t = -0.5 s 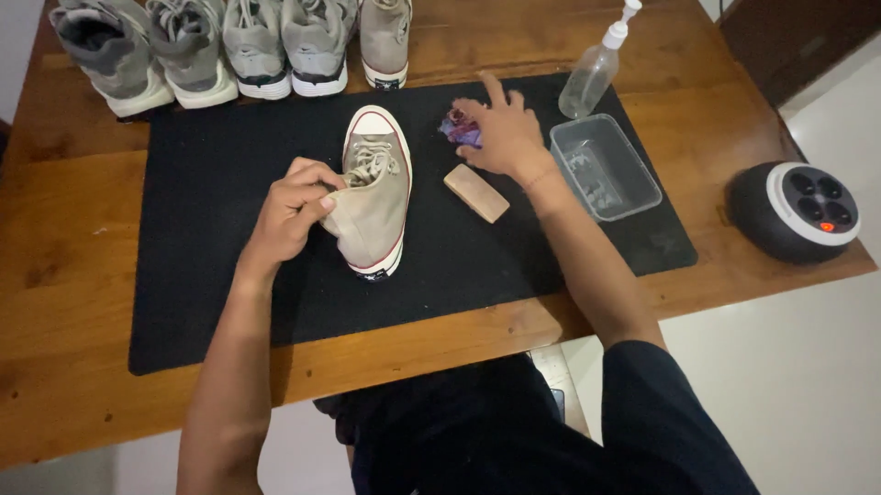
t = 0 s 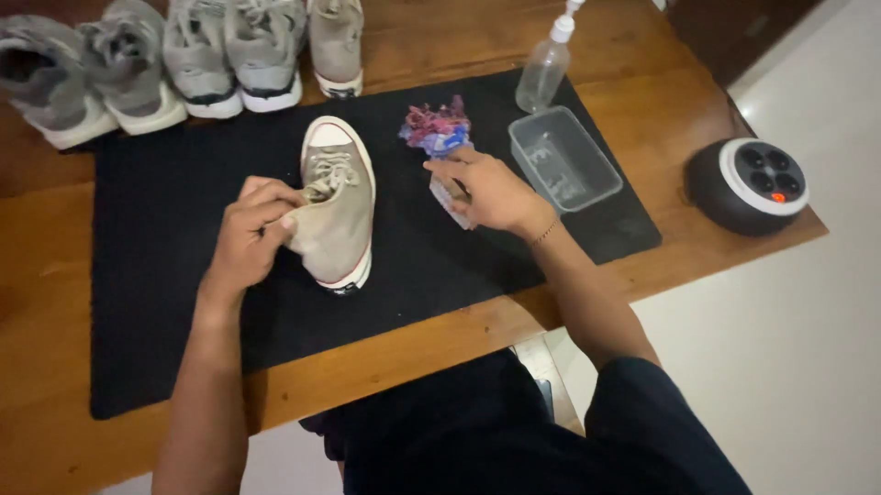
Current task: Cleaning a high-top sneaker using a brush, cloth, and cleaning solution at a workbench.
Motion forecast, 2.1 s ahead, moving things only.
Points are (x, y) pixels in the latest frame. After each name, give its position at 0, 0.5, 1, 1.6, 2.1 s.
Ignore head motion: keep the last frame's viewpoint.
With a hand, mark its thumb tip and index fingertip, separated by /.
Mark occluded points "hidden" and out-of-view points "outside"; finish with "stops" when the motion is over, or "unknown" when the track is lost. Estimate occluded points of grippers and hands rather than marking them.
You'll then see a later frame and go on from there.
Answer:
beige high-top sneaker: (335, 209) (339, 205) (338, 207) (332, 208) (315, 216)
wooden shoe brush: (452, 201) (436, 206) (551, 152) (550, 133) (336, 323)
left hand: (299, 217)/(294, 234) (299, 216)/(294, 235) (298, 218)/(292, 238) (295, 218)/(293, 232) (289, 220)/(301, 199)
right hand: (450, 204)/(431, 167) (433, 229)/(416, 203) (544, 155)/(539, 140) (541, 135)/(538, 122) (338, 338)/(314, 351)

